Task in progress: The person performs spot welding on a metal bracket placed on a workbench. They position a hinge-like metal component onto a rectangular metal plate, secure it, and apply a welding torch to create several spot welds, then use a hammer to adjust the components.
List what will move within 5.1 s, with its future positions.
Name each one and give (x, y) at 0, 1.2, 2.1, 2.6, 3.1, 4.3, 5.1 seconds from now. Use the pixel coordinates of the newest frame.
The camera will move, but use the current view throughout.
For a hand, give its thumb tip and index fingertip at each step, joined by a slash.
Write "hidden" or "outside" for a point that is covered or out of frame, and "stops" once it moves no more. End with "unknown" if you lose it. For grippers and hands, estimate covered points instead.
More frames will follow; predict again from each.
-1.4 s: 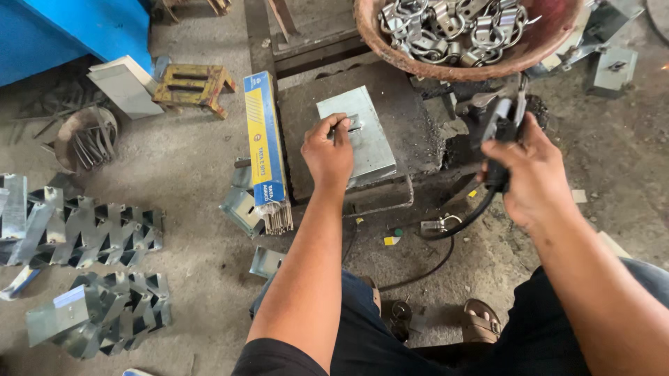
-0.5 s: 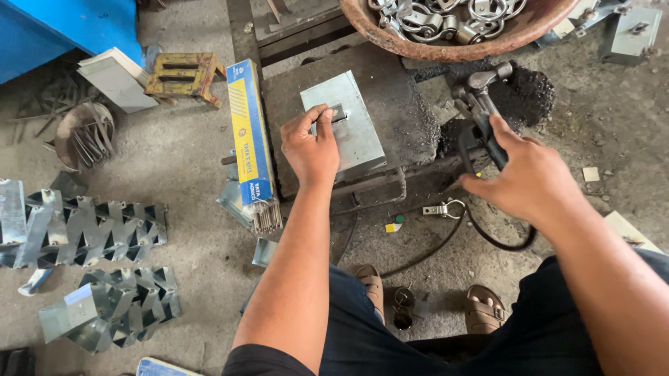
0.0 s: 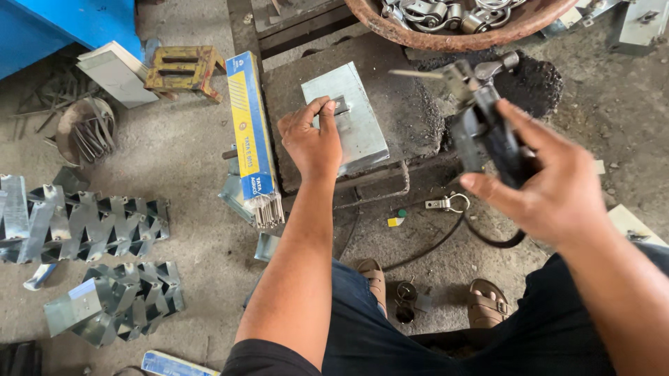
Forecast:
black welding electrode holder: (491, 127) (433, 160) (427, 162) (426, 162) (436, 160) (433, 154) (421, 159)
right hand: (468, 184)/(511, 109) (412, 210)/(446, 140) (410, 210)/(441, 139) (410, 213)/(439, 141) (417, 213)/(446, 142) (412, 205)/(444, 133) (406, 207)/(433, 136)

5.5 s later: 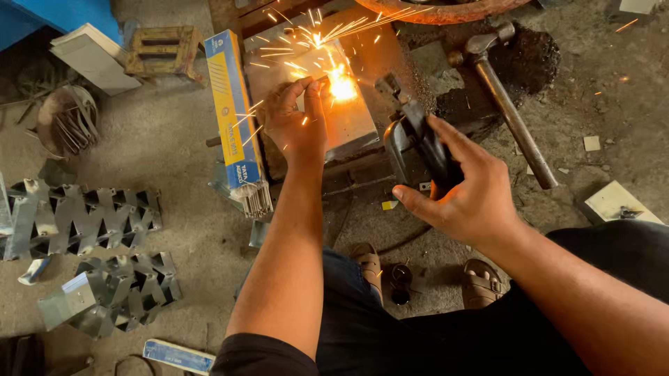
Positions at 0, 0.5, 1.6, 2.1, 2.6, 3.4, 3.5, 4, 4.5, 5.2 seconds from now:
black welding electrode holder: (420, 138) (414, 145) (453, 126) (454, 125) (444, 120) (471, 105) (474, 107) (435, 116) (423, 129) (427, 131)
galvanized metal box with ring latch: (333, 99) (332, 97) (333, 101) (326, 104) (315, 118) (300, 108) (308, 100) (333, 123) (334, 108) (337, 111)
left hand: (315, 84)/(311, 83) (315, 87)/(314, 83) (317, 87)/(311, 83) (315, 92)/(289, 86) (364, 144)/(290, 142) (273, 177)/(333, 147) (275, 163)/(322, 138) (298, 175)/(280, 104) (299, 160)/(294, 150) (299, 156)/(294, 150)
right hand: (395, 192)/(431, 111) (398, 197)/(427, 121) (490, 114)/(443, 119) (475, 121)/(448, 126) (456, 116)/(448, 126) (473, 104)/(461, 99) (483, 101)/(466, 96) (428, 142)/(448, 117) (417, 156)/(444, 123) (428, 155)/(448, 127)

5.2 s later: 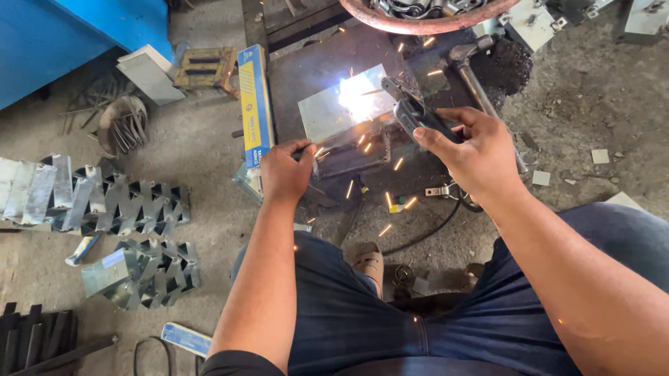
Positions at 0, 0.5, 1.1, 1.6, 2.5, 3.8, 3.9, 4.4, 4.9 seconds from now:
black welding electrode holder: (420, 117) (424, 118) (423, 119) (461, 94) (340, 191) (336, 187) (340, 185) (339, 184) (358, 143)
left hand: (313, 146)/(309, 142) (314, 145)/(311, 143) (316, 143)/(309, 145) (402, 217)/(401, 216) (448, 252)/(464, 231) (447, 258)/(458, 233) (446, 258)/(457, 238) (448, 254)/(458, 237) (453, 256)/(458, 224)
right hand: (419, 136)/(440, 116) (431, 128)/(435, 125) (431, 129)/(435, 125) (466, 108)/(450, 93) (358, 224)/(337, 195) (351, 217)/(335, 185) (356, 219)/(342, 185) (355, 218)/(341, 184) (382, 191)/(382, 139)

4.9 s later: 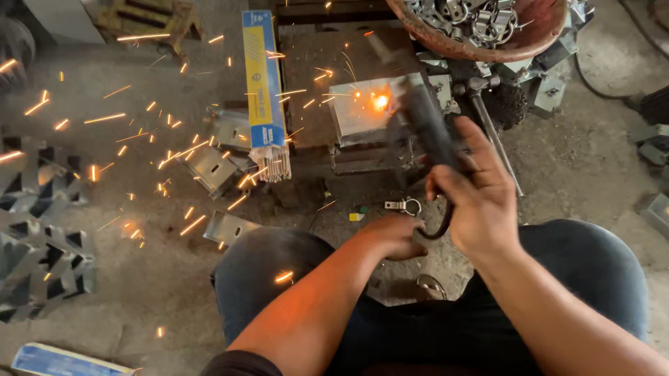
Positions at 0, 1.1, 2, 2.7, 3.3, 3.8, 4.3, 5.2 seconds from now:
black welding electrode holder: (423, 123) (599, 294) hidden hidden hidden hidden hidden hidden
galvanized metal box with ring latch: (376, 108) (363, 98) outside hidden hidden hidden hidden hidden
slotted galvanized metal box: (232, 127) (232, 127) (232, 127) (232, 127) (232, 127) (228, 126) (160, 145) (374, 122)
left hand: (423, 255)/(424, 229) (335, 136)/(323, 55) (628, 223)/outside (209, 241)/(204, 236) (226, 234)/(215, 229) (255, 146)/(254, 145) (99, 146)/(103, 142) (376, 177)/(364, 149)
right hand: (435, 174)/(449, 125) (628, 297)/(618, 288) outside (454, 247)/(468, 207) (438, 268)/(441, 244) unknown

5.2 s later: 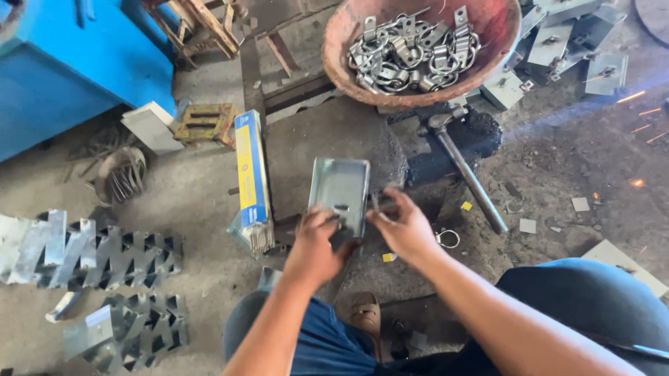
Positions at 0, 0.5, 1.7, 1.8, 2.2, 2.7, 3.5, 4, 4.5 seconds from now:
slotted galvanized metal box: (340, 198) (346, 219) (348, 232) (348, 232) (338, 224) (348, 226) (341, 224) (341, 224) (353, 210)
steel ring latch with hinge tab: hidden hidden (354, 172) (345, 196) (328, 207) (335, 209) (325, 203) (328, 204) (341, 202)
steel ball-peen hammer: (466, 170) (466, 170) (466, 170) (466, 170) (435, 162) (446, 162) (370, 271) (523, 283) (420, 204)
left hand: (359, 248)/(343, 223) (373, 124)/(361, 123) (312, 140)/(325, 147) (312, 164)/(323, 169) (319, 180)/(314, 181) (325, 180)/(322, 177) (311, 181)/(311, 178) (315, 183)/(315, 177) (329, 189)/(318, 181)
right hand: (370, 213)/(385, 189) (365, 225)/(375, 194) (403, 199)/(407, 164) (385, 211)/(389, 172) (439, 185)/(447, 161) (453, 197)/(467, 188) (405, 316)/(412, 272) (445, 285)/(446, 253) (444, 258)/(454, 228)

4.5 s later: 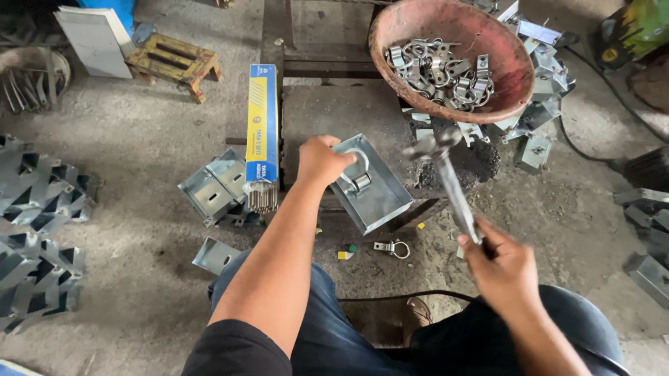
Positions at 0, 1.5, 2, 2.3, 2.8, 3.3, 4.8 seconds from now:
black welding electrode holder: hidden hidden hidden hidden (463, 168) (433, 176) (427, 177)
slotted galvanized metal box: (368, 185) (364, 147) (365, 142) (369, 139) (371, 134) (374, 131) (377, 130)
steel ring latch with hinge tab: (358, 174) (360, 137) (363, 133) (364, 133) (366, 130) (370, 128) hidden
steel ball-peen hammer: (453, 191) (479, 177) stops
left hand: (351, 158)/(341, 147) (359, 133)/(361, 131) (362, 129)/(359, 125) (359, 125)/(357, 124) (359, 123)/(356, 119) (365, 122)/(356, 116) (369, 118)/(348, 107)
right hand: (461, 242)/(469, 221) (567, 263)/(578, 247) unknown

